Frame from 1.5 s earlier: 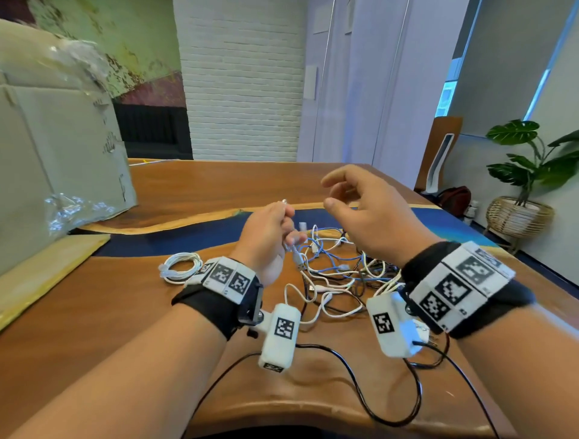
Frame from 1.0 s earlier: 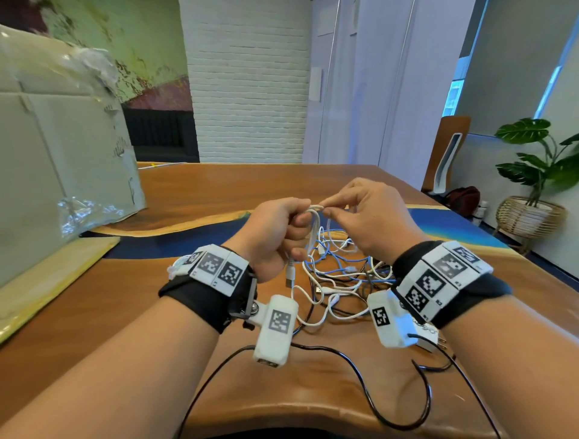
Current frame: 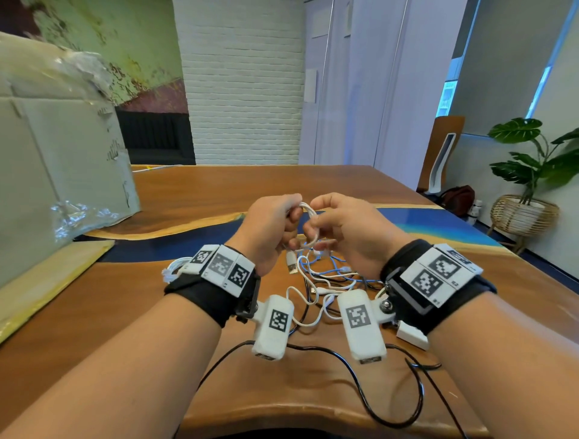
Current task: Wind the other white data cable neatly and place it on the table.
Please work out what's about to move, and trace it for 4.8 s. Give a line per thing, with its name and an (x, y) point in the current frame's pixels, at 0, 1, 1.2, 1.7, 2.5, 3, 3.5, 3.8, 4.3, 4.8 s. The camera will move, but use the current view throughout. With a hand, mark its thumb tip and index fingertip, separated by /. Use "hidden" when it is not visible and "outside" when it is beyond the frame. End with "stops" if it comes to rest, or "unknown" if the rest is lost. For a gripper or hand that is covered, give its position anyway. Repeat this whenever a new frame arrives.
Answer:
white data cable: (309, 224) (299, 204) (301, 201) (302, 204) (305, 215) (316, 210) (314, 211) (314, 199) (320, 196) (320, 192)
left hand: (300, 199)/(293, 220) (277, 174)/(280, 196) (272, 170)/(276, 193) (279, 178)/(287, 201) (287, 193)/(298, 216) (293, 181)/(299, 211) (294, 182)/(295, 211) (285, 172)/(297, 200) (291, 182)/(307, 199) (295, 188)/(307, 202)
right hand: (308, 227)/(309, 212) (320, 204)/(314, 209) (316, 202)/(309, 205) (308, 211)/(300, 211) (316, 211)/(315, 194) (320, 224)/(321, 212) (319, 234)/(326, 236) (323, 221)/(321, 233) (327, 227)/(329, 232) (326, 205)/(322, 200)

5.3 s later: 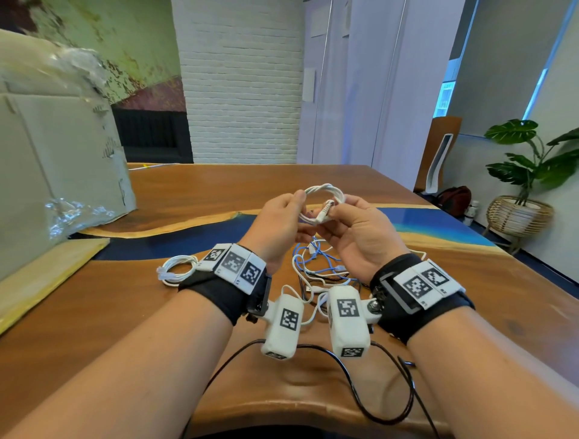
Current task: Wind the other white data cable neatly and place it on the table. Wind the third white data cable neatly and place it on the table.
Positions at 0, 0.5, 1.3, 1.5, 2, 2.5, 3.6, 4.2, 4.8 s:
white data cable: (322, 203) (313, 215) (257, 246) (201, 274) (149, 311) stops
white data cable: (312, 295) (312, 295) (312, 295) (312, 295) (312, 295) (308, 296) (339, 206) (354, 198) (329, 219)
left hand: (301, 191)/(309, 212) (295, 195)/(300, 217) (242, 234)/(249, 236) (191, 259)/(202, 266) (173, 278)/(178, 278) (302, 284)/(312, 250) (297, 196)/(306, 190) (297, 203)/(297, 225) (307, 211)/(314, 227)
right hand: (325, 214)/(332, 197) (309, 224)/(310, 194) (300, 239)/(302, 223) (323, 245)/(316, 239) unknown

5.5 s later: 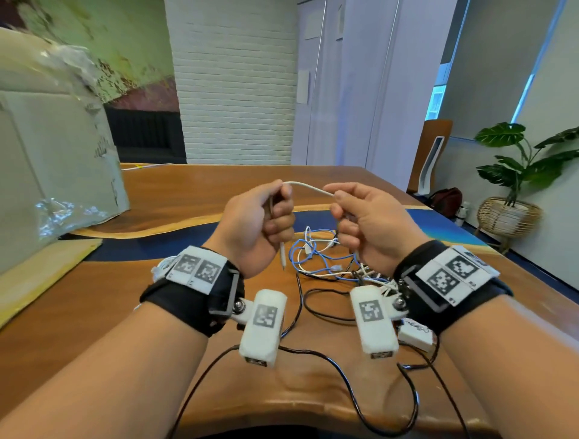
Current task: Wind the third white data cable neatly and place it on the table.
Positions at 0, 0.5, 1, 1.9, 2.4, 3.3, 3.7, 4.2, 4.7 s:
white data cable: (308, 186) (281, 204) (307, 230) (309, 221) (295, 204) (304, 213) (294, 190) (270, 194) (315, 239)
left hand: (281, 183)/(287, 197) (263, 171)/(281, 164) (315, 221)/(326, 245) (307, 206)/(328, 224) (282, 170)/(304, 165) (285, 190)/(293, 212) (251, 178)/(261, 191) (258, 173)/(268, 163) (314, 226)/(311, 261)
right hand: (335, 197)/(324, 192) (283, 248)/(283, 269) (316, 223)/(325, 228) (315, 218)/(318, 228) (320, 230)/(295, 220) (324, 239)/(329, 250) (347, 206)/(339, 206) (304, 261)/(304, 277) (329, 230)/(322, 233)

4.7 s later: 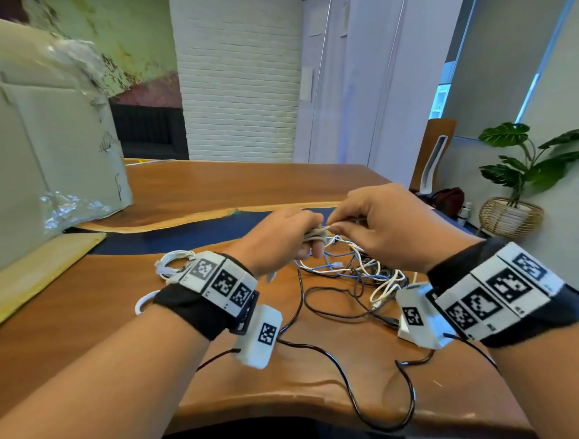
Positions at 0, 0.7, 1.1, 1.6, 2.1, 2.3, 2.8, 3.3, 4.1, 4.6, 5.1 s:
white data cable: (317, 234) (318, 205) (308, 205) (320, 208) (327, 217) (329, 210) (320, 204) (319, 201) (331, 204) (328, 194) (330, 202)
left hand: (316, 222)/(312, 256) (303, 178)/(307, 210) (298, 179)/(299, 206) (308, 182)/(318, 204) (323, 190)/(325, 213) (325, 186)/(317, 212) (315, 177)/(308, 208) (303, 163)/(305, 191) (322, 202)/(321, 186) (312, 190)/(319, 179) (316, 195)/(324, 195)
right hand: (330, 226)/(323, 229) (323, 220)/(302, 214) (315, 208)/(306, 204) (324, 204)/(327, 177) (319, 221)/(324, 184) (331, 222)/(333, 193) (340, 197)/(332, 190) (332, 203)/(326, 204) (335, 212)/(337, 205) (336, 198)/(335, 196) (343, 204)/(342, 200)

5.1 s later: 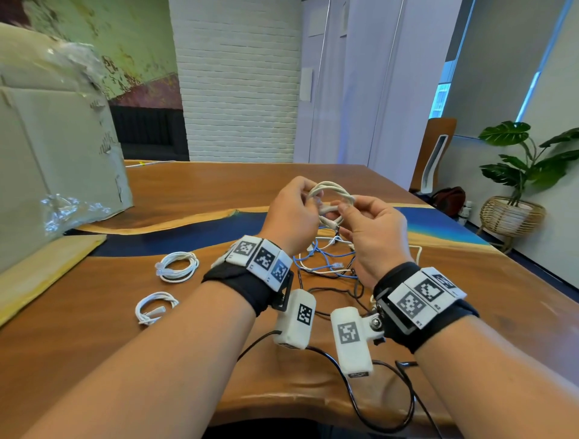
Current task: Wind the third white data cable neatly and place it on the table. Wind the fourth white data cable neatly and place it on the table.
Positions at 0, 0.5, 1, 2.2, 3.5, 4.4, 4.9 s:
white data cable: (329, 203) (332, 205) (331, 217) (244, 253) (250, 263) hidden hidden
off-white data cable: (387, 285) (387, 285) (387, 285) (387, 285) (403, 209) (342, 260) (346, 256)
left hand: (315, 196)/(323, 196) (314, 206)/(323, 199) (321, 211)/(325, 205) (246, 243)/(246, 245) (381, 223)/(372, 234) (314, 213)/(301, 222) (345, 237)/(344, 229)
right hand: (342, 205)/(341, 201) (350, 202)/(356, 198) (338, 228)/(343, 220) (393, 289)/(386, 276) (397, 196)/(388, 199) (346, 251)/(329, 206) (357, 218)/(340, 214)

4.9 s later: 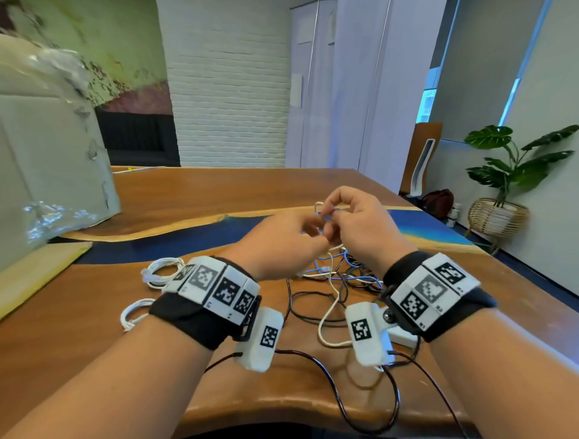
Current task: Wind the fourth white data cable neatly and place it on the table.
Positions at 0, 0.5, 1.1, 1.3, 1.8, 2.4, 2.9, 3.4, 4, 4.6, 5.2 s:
off-white data cable: (329, 258) (320, 210) (296, 204) (288, 201) (278, 234) (303, 230) (263, 216) (302, 230) (259, 200) (282, 222) (287, 216)
left hand: (329, 239)/(329, 231) (296, 222)/(302, 240) (256, 184)/(271, 186) (250, 177)/(273, 174) (280, 201)/(297, 205) (294, 227)/(315, 245) (262, 197)/(268, 181) (294, 223)/(305, 254) (246, 176)/(259, 165) (281, 216)/(294, 216) (269, 198)/(279, 200)
right hand: (341, 220)/(324, 217) (336, 209)/(317, 214) (316, 213)/(295, 207) (310, 224)/(291, 221) (281, 251)/(286, 272) (312, 215)/(339, 241) (271, 266)/(273, 283) (310, 223)/(316, 229) (295, 236)/(274, 236) (290, 233)/(307, 248) (310, 229)/(291, 226)

